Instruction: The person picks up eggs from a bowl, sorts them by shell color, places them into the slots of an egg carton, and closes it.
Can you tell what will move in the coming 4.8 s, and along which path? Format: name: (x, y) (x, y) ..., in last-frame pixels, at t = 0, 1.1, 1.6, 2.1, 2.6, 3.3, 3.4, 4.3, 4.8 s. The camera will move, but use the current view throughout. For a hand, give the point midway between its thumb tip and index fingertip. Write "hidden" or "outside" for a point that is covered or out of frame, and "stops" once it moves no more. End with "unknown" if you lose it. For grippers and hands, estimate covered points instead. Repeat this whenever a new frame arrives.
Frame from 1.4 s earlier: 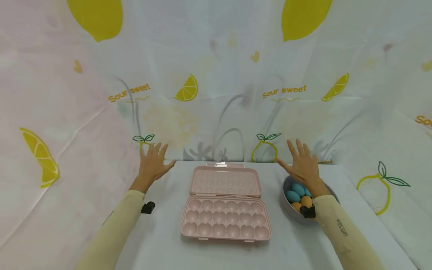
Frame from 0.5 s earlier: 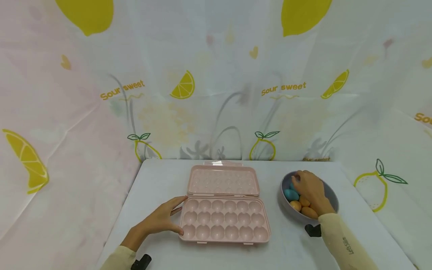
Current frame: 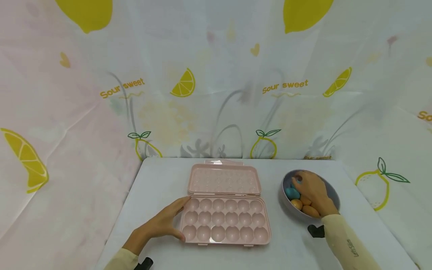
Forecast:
orange egg: (306, 200) (304, 198) (304, 197) (289, 173) (219, 169) (206, 169) (205, 169) (205, 168) (205, 162)
right hand: (291, 178) (302, 200) (302, 200) (283, 174) (240, 177) (202, 170) (202, 171) (202, 168) (201, 165)

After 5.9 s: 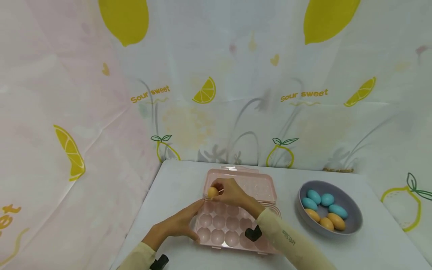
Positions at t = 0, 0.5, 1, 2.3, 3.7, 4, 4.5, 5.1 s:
orange egg: (213, 193) (210, 206) stops
orange egg: (313, 215) (313, 215) (313, 215) (313, 215) (313, 215) (313, 215) (309, 210) (313, 204)
right hand: (207, 196) (205, 208) (203, 207) (202, 206) (309, 204) (313, 216) (311, 213) (315, 209)

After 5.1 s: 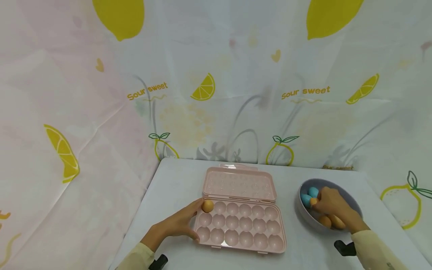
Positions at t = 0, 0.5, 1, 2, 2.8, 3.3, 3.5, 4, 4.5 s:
orange egg: (314, 202) (302, 185) (272, 178) (226, 199) (220, 205) stops
right hand: (316, 208) (297, 187) (267, 179) (221, 202) (214, 207) (214, 208) (214, 208) (249, 182) (311, 200)

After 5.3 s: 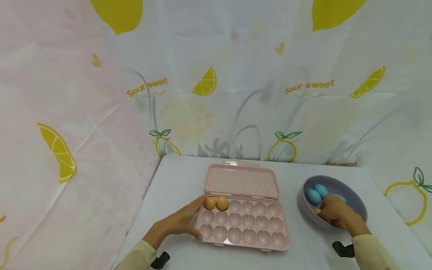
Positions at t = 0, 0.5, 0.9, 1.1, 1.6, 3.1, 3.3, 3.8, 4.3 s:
orange egg: (320, 211) (320, 212) (319, 204) (310, 192) (283, 181) (239, 199) (237, 202) (235, 206) (235, 205)
right hand: (321, 216) (319, 215) (318, 209) (305, 196) (277, 182) (233, 201) (232, 202) (229, 207) (229, 207)

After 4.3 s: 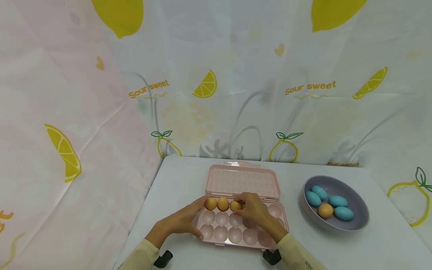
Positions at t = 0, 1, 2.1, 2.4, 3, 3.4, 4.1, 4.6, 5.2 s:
orange egg: (325, 210) (325, 210) (321, 210) hidden hidden hidden hidden (299, 177) (276, 178)
right hand: (230, 207) (262, 187) (321, 208) (322, 211) (325, 211) (327, 213) (316, 193) (295, 176) (271, 178)

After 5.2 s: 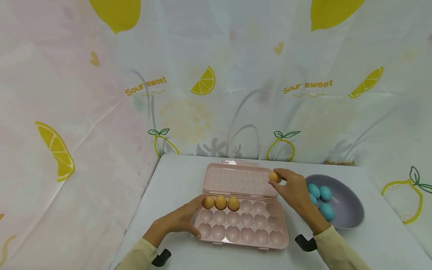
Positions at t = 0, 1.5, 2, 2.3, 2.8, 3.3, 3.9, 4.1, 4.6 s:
orange egg: (275, 177) (249, 202) (246, 205) stops
right hand: (269, 177) (242, 202) (240, 205) (239, 205) (238, 206) (251, 190) (292, 183) (297, 188) (307, 192)

